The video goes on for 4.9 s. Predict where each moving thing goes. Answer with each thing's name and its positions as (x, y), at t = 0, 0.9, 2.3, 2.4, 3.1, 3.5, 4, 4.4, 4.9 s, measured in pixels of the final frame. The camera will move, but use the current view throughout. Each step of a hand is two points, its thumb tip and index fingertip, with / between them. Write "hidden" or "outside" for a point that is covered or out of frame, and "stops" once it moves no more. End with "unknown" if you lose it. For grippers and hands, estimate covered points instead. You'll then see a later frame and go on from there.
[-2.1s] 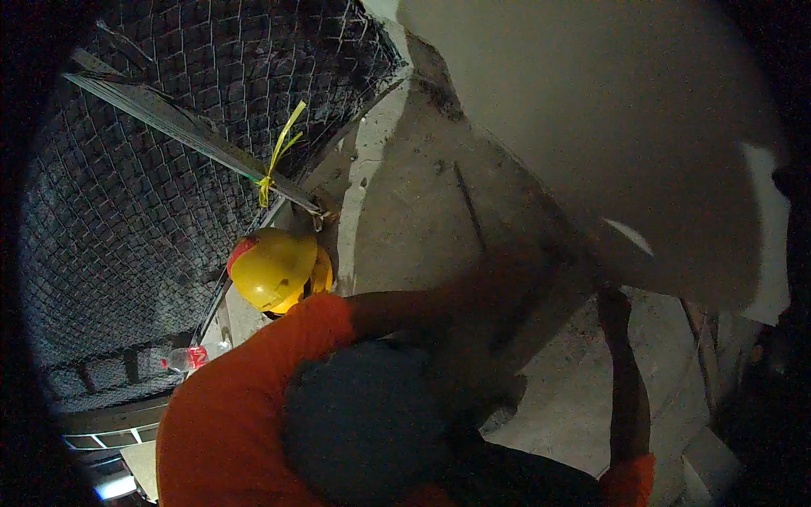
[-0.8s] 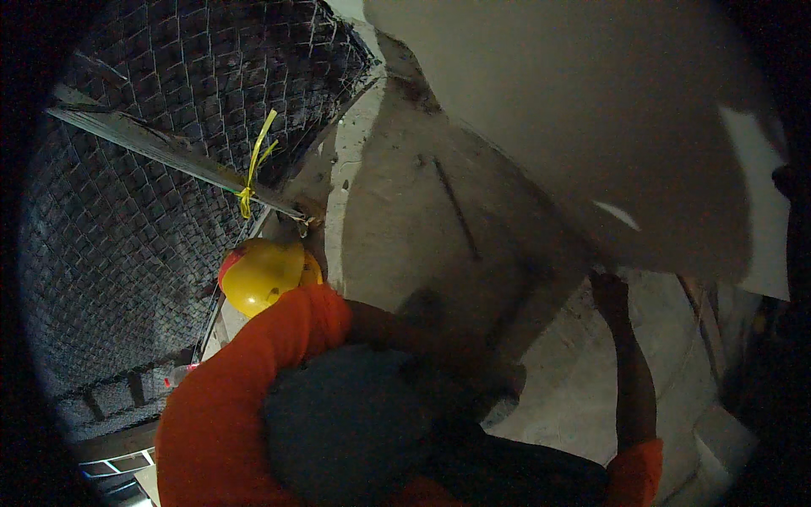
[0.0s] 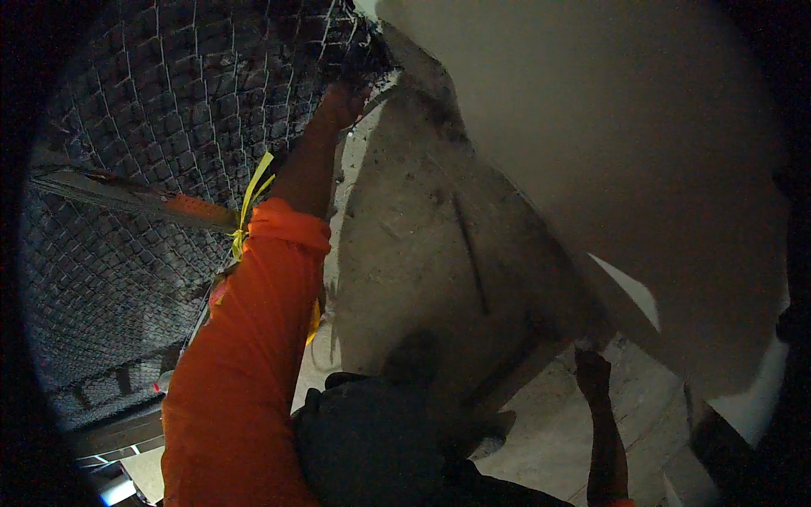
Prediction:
thin white string line: hidden hidden hidden hidden hidden hidden (595, 345) (625, 391) (617, 477)
left hand: (369, 93)/(359, 79) (390, 145)/(400, 142) (484, 434)/(497, 436) (486, 431)/(498, 433) (506, 373)/(502, 369) (498, 370)/(502, 361) (465, 353)/(468, 335) (456, 326)/(461, 310) (504, 322)/(511, 311)
right hand: (580, 360)/(580, 355) (575, 364)/(590, 352) (633, 417)/(635, 420) (635, 418)/(637, 422) (643, 417)/(644, 422) (639, 416)/(644, 419) (637, 399)/(640, 404) (666, 464)/(664, 472) unknown

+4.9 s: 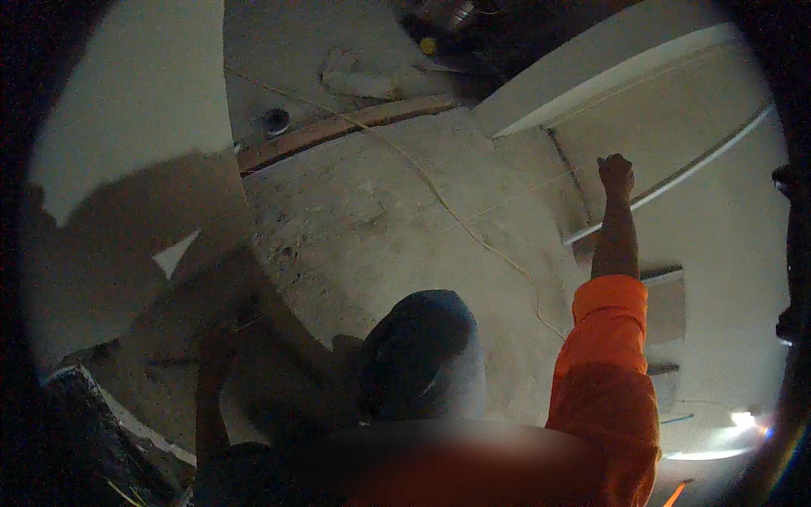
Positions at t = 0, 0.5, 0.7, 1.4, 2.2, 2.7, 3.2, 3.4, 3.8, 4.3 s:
thin white string line: (482, 213) hidden hidden hidden hidden hidden hidden hidden (415, 188) (427, 181)
left hand: (233, 342)/(234, 330) (244, 310)/(246, 299) (269, 294)/(268, 284) (373, 266)/(359, 259) (418, 222)/(412, 212) (377, 218)/(367, 203) (368, 218)/(359, 203) (368, 219)/(359, 205) (359, 213)/(356, 209) (328, 224)/(323, 216)
right hand: (596, 157)/(609, 163) (584, 147)/(595, 149) (559, 147)/(568, 149) (479, 169)/(483, 170) (486, 179)/(491, 177) (487, 181)/(490, 176) (488, 179)/(493, 175) (487, 176)/(492, 174) (491, 175)/(490, 171) (494, 161)/(497, 168)

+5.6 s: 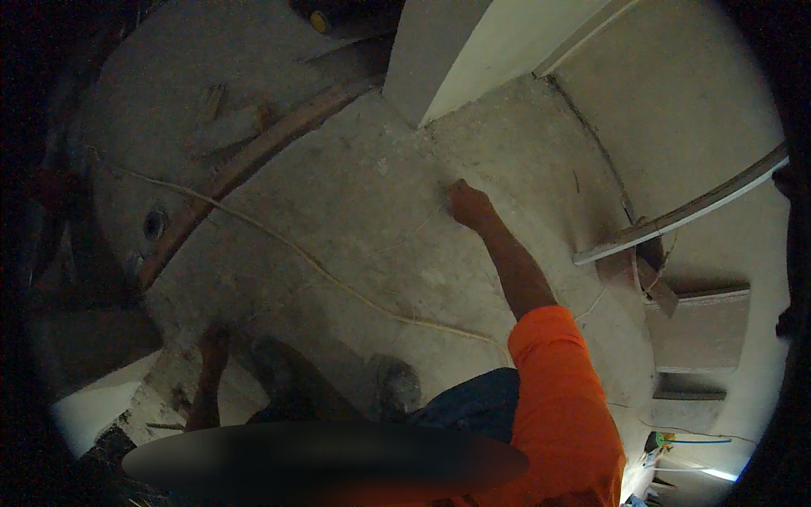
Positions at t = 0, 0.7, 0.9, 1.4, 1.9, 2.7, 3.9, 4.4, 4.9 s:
spool of white string: (155, 224) (155, 224) (155, 224) (155, 224) (155, 224) (155, 224) (155, 224) (158, 206) (132, 199)
thin white string line: (332, 253) (336, 242) (327, 238) (341, 233) (339, 241) (348, 251) (354, 254) hidden hidden
left hand: (225, 331)/(226, 328) (240, 332)/(238, 324) (234, 336)/(231, 326) (226, 340)/(223, 331) (239, 333)/(237, 324) (250, 328)/(250, 320) (239, 302)/(231, 291) (166, 216)/(169, 216) (140, 207)/(140, 207)
right hand: (453, 202)/(454, 188) (454, 166)/(457, 154) (447, 165)/(450, 152) (447, 168)/(450, 157) (467, 170)/(469, 157) (478, 172)/(481, 164) (480, 191)/(480, 179) (490, 200)/(489, 190) (515, 247)/(515, 242)

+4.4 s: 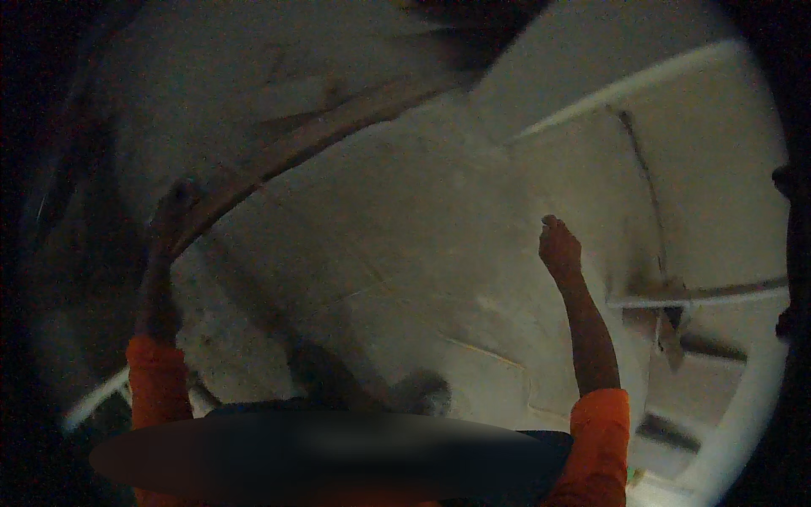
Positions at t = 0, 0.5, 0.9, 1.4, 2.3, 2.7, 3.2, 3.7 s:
spool of white string: (185, 194) (153, 180) (243, 209) (575, 331) (441, 365) (381, 387) (371, 396) hidden
left hand: (193, 197)/(196, 195) (163, 184)/(163, 181) (207, 171)/(220, 155) (414, 134)/(419, 170) (305, 288)/(319, 283) (248, 349)/(239, 334) (259, 373)/(257, 366) (213, 375)/(202, 370)
right hand: (546, 236)/(548, 224) (561, 289)/(562, 283) (520, 227)/(521, 219) (460, 267)/(474, 202) (456, 356)/(444, 309) (412, 369)/(402, 341) (388, 364)/(363, 325) (277, 367)/(283, 349)

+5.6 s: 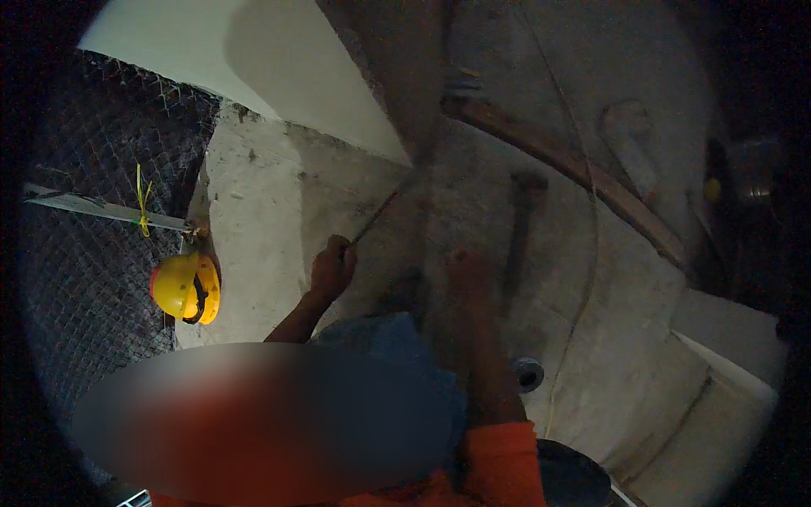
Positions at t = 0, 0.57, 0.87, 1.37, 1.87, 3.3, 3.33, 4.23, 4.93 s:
hammer with wooden handle: (520, 234) (520, 234) (520, 234) (520, 225) (490, 201) (470, 161) (470, 159) (487, 165) (484, 179)
thin steel chisel: (369, 224) (435, 185) (428, 183) (439, 169) (441, 168) (438, 174) (438, 173) (443, 168) (443, 167)
left hand: (353, 250)/(346, 245) (425, 208)/(419, 196) (421, 204)/(415, 192) (422, 196)/(414, 181) (421, 197)/(420, 183) stops
right hand: (444, 256)/(454, 257) (480, 258)/(489, 259) (486, 254)/(499, 257) (512, 249)/(535, 247) (478, 231)/(502, 228) (463, 207)/(478, 203) (466, 205)/(479, 201) (477, 200)/(488, 201) (473, 216)/(492, 215)

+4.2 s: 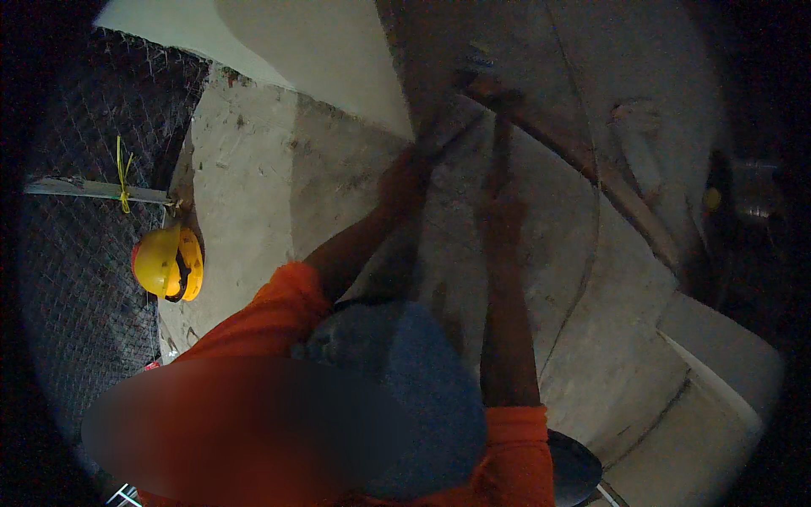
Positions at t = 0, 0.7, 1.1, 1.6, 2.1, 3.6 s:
hammer with wooden handle: (501, 150) (495, 164) (504, 197) (507, 212) stops
thin steel chisel: (447, 146) (448, 145) (446, 151) (443, 170) (412, 181) hidden
left hand: (426, 173)/(428, 161) (425, 174)/(425, 158) (426, 173)/(426, 160) (412, 195)/(411, 186) (380, 214)/(377, 202) (479, 368)/(502, 364)
right hand: (482, 183)/(493, 185) (476, 200)/(495, 199) (484, 201)/(509, 190) (463, 194)/(470, 182) (468, 205)/(478, 208) (535, 291)/(535, 270)

